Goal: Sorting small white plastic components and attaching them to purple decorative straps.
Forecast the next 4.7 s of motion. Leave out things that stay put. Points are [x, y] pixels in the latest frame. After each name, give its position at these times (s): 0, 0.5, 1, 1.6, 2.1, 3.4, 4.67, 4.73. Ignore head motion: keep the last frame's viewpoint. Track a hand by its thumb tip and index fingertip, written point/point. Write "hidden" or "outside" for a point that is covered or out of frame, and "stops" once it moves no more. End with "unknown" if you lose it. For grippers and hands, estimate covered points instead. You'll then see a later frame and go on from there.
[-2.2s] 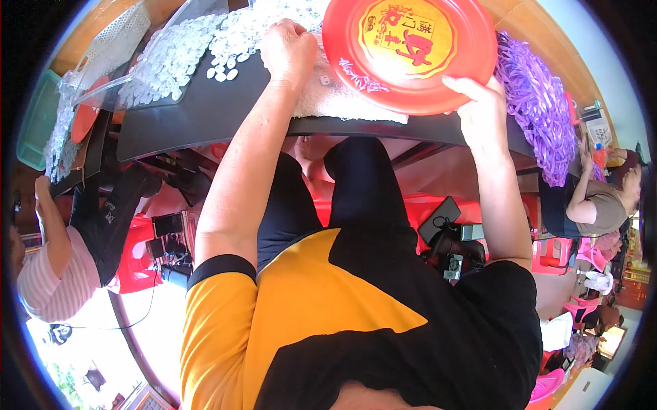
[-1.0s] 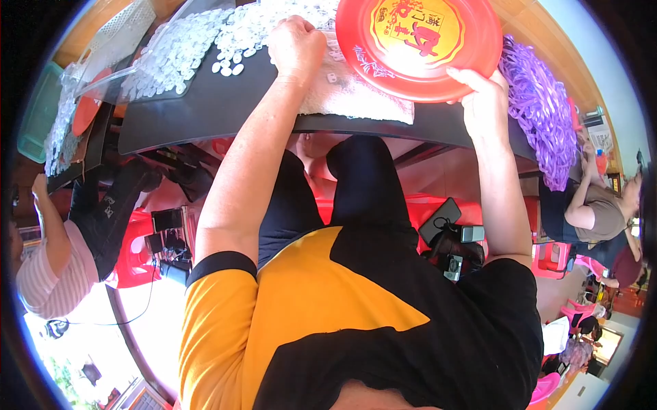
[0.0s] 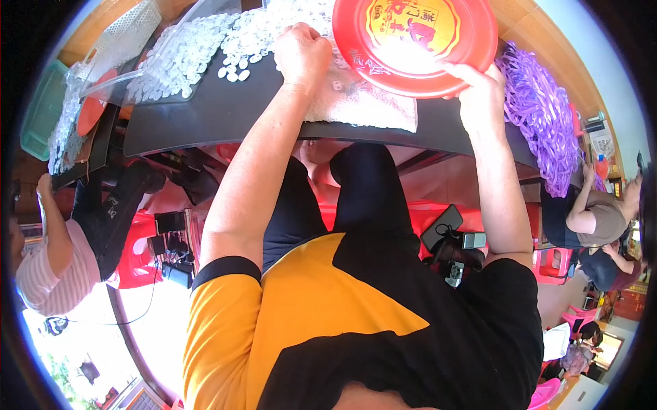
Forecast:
red plastic plate with yellow center: [415, 28] [422, 29] [442, 51] [435, 49] [432, 48] [442, 50] [535, 90] [533, 91]
right hand: [451, 63]/[451, 49] [457, 65]/[457, 51] [480, 91]/[480, 74] [476, 87]/[476, 65] [476, 86]/[476, 63] [478, 86]/[484, 62] [545, 113]/[550, 107] [547, 114]/[551, 109]

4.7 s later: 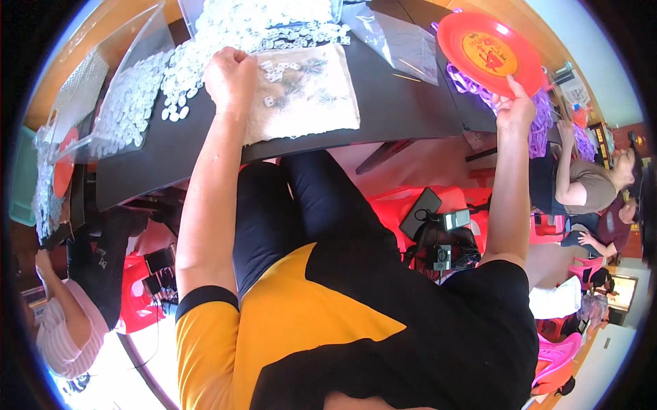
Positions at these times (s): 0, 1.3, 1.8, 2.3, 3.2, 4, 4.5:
red plastic plate with yellow center: [490, 54] hidden hidden [418, 36] stops
left hand: [250, 59]/[248, 59] [232, 61]/[228, 59] [226, 59]/[222, 56] [247, 47]/[246, 49] [81, 139]/[85, 131] [192, 229]/[170, 222] [333, 131]/[348, 114]

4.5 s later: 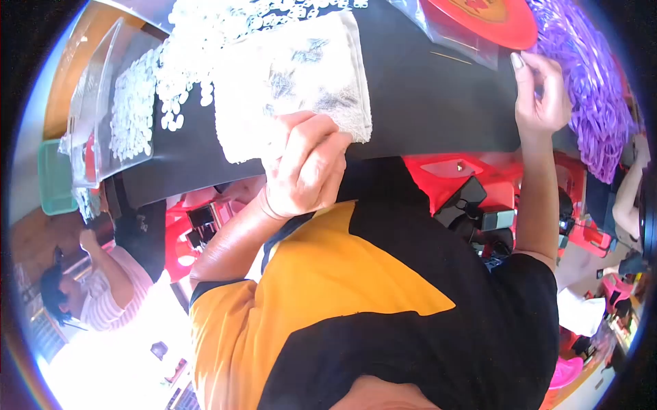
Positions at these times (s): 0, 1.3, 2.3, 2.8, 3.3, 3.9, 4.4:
small white plastic component: hidden hidden hidden [327, 66] [311, 55] [287, 27] [292, 29]
left hand: [335, 144]/[348, 132] [353, 153]/[356, 133] outside [314, 77]/[311, 69] [311, 66]/[307, 60] [274, 31]/[288, 36] [286, 38]/[288, 36]
right hand: [518, 56]/[527, 55] [385, 77]/[363, 75] [367, 61]/[372, 54] [345, 56]/[345, 59] [315, 50]/[317, 56] [294, 21]/[295, 24] [300, 20]/[306, 29]

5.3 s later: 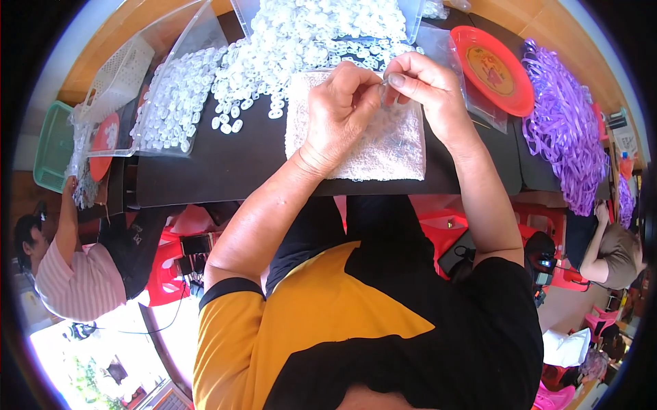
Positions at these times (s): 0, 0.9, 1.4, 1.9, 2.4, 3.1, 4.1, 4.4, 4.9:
left hand: [379, 92]/[375, 84] [380, 96]/[380, 88] [378, 96]/[372, 95] [368, 84]/[371, 90] [355, 74]/[361, 85] [363, 76]/[366, 83] [356, 77]/[356, 75] [343, 72]/[347, 73] [355, 69]/[354, 69]
right hand: [393, 78]/[389, 79] [396, 83]/[387, 95] [390, 87]/[385, 91] [398, 78]/[401, 75] [400, 74]/[403, 72] [382, 64]/[381, 66] [371, 64]/[368, 72] [376, 58]/[376, 56] [390, 54]/[385, 53]

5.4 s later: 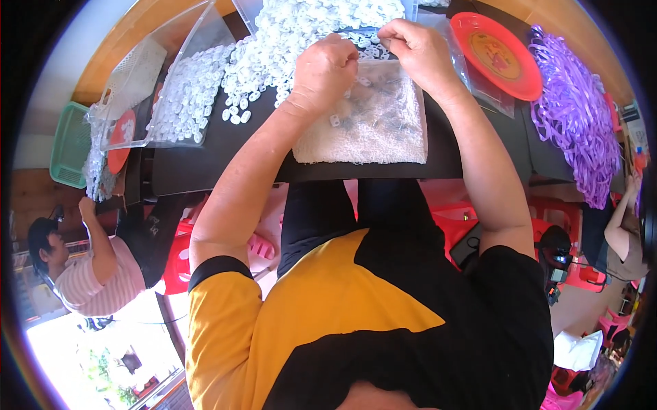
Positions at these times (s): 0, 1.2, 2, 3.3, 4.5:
small white plastic component: hidden hidden [339, 93] [314, 98] [320, 92]
left hand: [353, 60]/[353, 55] [330, 93]/[328, 84] [322, 98]/[325, 92] [307, 91]/[326, 104] [308, 94]/[317, 97]
right hand: [388, 39]/[382, 36] [371, 65]/[367, 63] [348, 82]/[341, 72] [326, 95]/[322, 92] [395, 144]/[391, 144]

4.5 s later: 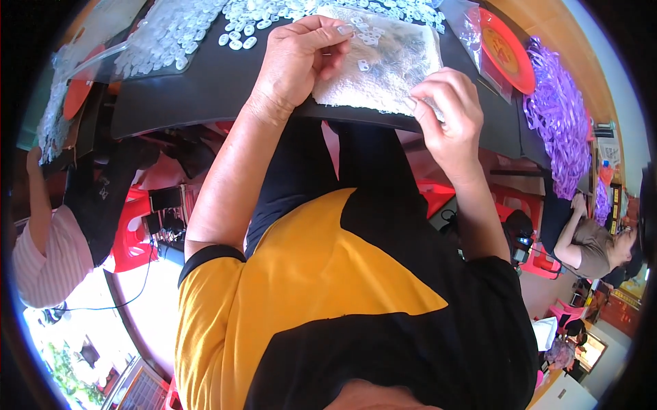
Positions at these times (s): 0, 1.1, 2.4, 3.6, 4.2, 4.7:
small white plastic component: [354, 30] outside outside outside stops
left hand: [341, 28]/[347, 35] outside outside outside stops
right hand: [420, 98]/[421, 96] [405, 34]/[406, 31] [362, 23]/[362, 16] outside stops

